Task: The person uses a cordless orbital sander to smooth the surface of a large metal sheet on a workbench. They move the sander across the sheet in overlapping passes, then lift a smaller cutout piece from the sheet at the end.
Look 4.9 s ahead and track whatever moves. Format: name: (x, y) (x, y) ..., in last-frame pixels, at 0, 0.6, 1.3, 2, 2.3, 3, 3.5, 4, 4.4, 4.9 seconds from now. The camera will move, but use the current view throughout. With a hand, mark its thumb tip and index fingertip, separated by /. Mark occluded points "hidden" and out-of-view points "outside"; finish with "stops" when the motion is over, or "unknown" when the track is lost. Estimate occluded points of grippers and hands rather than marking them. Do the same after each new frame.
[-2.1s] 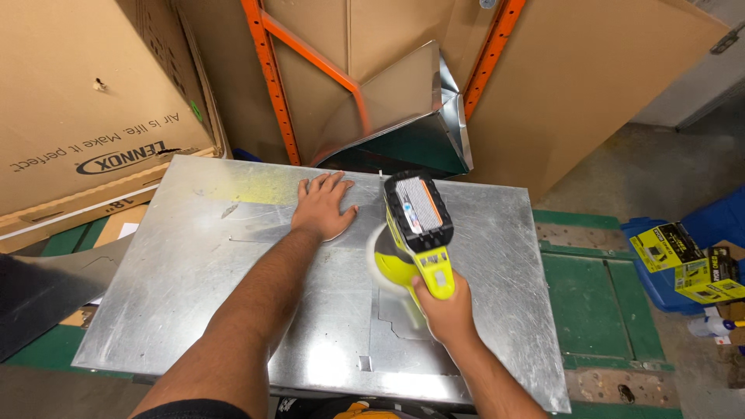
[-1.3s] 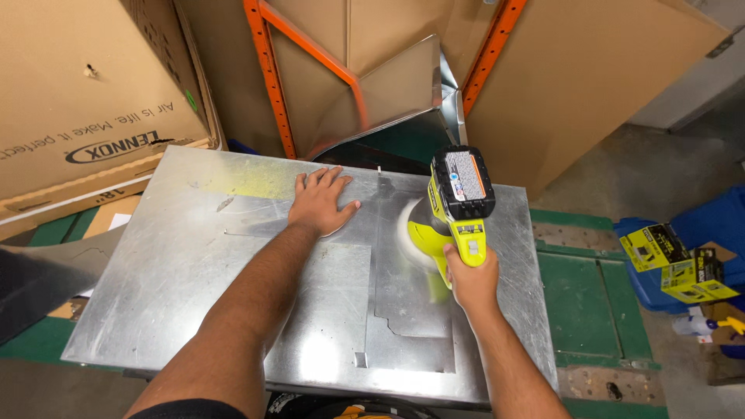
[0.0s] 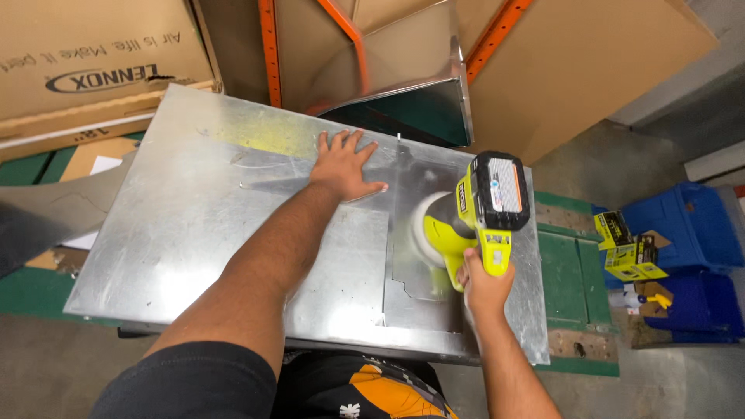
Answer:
lime green and black cordless orbital sander: (475, 223) (445, 210) (471, 222) (437, 254) (468, 252) (435, 234) (470, 259) (458, 225) (433, 250) (472, 259)
right hand: (464, 248)/(469, 259) (440, 236)/(445, 246) (462, 250)/(464, 261) (436, 295)/(444, 303) (462, 286)/(465, 296) (434, 273)/(440, 281) (464, 296)/(467, 307) (452, 260)/(455, 268) (435, 295)/(441, 300) (463, 294)/(468, 306)

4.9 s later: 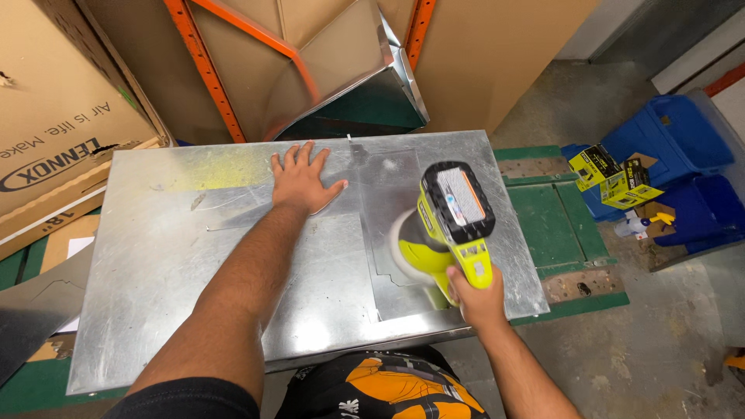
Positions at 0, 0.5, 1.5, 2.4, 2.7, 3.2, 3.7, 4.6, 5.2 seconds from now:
lime green and black cordless orbital sander: (446, 233) (414, 222) (421, 217) (435, 233) (411, 243) (441, 270) (429, 190) (436, 208) (413, 204)
right hand: (447, 269)/(454, 279) (423, 260)/(431, 264) (432, 251)/(439, 257) (441, 274)/(448, 280) (421, 287)/(432, 292) (442, 318)/(450, 329) (425, 223)/(433, 233) (435, 240)/(441, 252) (417, 241)/(424, 248)

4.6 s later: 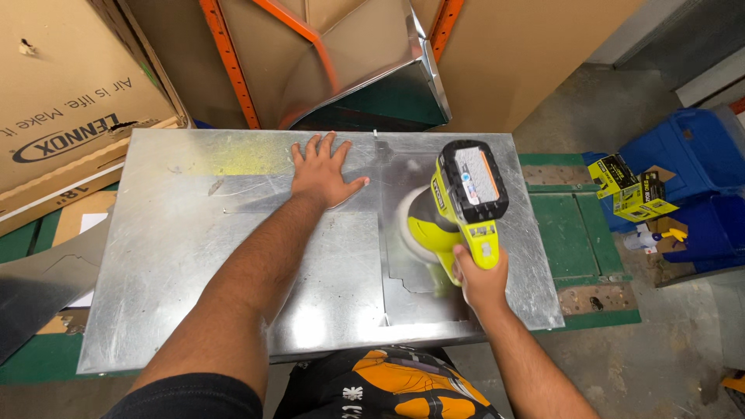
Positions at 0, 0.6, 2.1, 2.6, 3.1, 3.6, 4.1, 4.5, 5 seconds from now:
lime green and black cordless orbital sander: (458, 212) (434, 206) (444, 204) (464, 155) (426, 173) (431, 140) (407, 163) (406, 172) (377, 172)
right hand: (454, 245)/(459, 257) (435, 244)/(441, 251) (443, 236)/(447, 248) (457, 183)/(459, 192) (426, 203)/(432, 211) (428, 168)/(431, 178) (408, 194)/(414, 200) (397, 216)/(403, 212) (413, 219)/(426, 190)

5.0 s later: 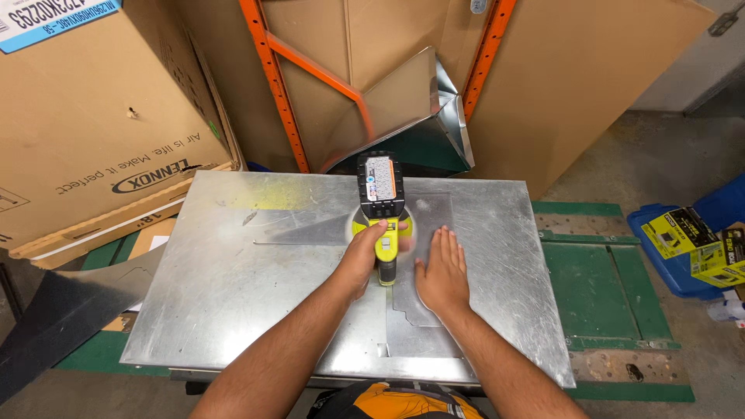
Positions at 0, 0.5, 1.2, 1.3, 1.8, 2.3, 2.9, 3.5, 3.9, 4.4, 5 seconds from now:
lime green and black cordless orbital sander: (381, 215) (377, 225) (383, 181) (377, 189) (364, 205) (369, 165) (374, 206) (364, 193) (355, 200) (374, 197) (367, 180)
left hand: (385, 223)/(405, 225) (362, 235)/(378, 257) (372, 190)/(386, 212) (362, 198)/(378, 220) (352, 216)/(367, 239) (365, 173)/(378, 195) (365, 221)/(379, 245) (354, 204)/(367, 229) (348, 214)/(363, 237) (365, 210)/(376, 235) (359, 192)/(372, 217)

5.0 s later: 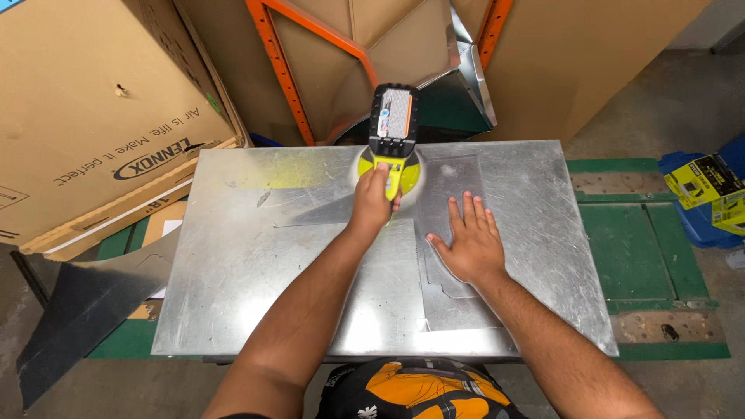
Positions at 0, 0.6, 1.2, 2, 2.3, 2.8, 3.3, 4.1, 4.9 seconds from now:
lime green and black cordless orbital sander: (391, 149) (383, 179) (399, 147) (371, 188) (383, 160) (383, 191) (389, 155) (366, 183) (387, 192)
left hand: (384, 164)/(398, 190) (375, 194)/(389, 220) (392, 160)/(406, 188) (362, 206)/(384, 227) (374, 173)/(394, 195) (377, 212)/(400, 235) (386, 171)/(405, 194) (362, 200)/(384, 221) (379, 211)/(399, 234)

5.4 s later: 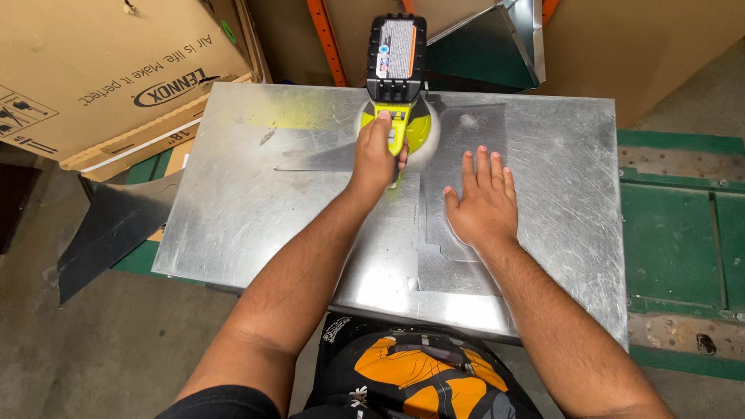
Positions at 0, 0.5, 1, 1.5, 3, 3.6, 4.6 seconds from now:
lime green and black cordless orbital sander: (395, 94) (372, 143) (382, 94) (380, 139) (388, 99) (357, 135) (357, 140)
left hand: (385, 115)/(404, 144) (361, 167)/(383, 194) (369, 106)/(395, 132) (368, 157)/(390, 186) (373, 114)/(395, 144) (346, 153)/(370, 181) (345, 158)/(368, 186)

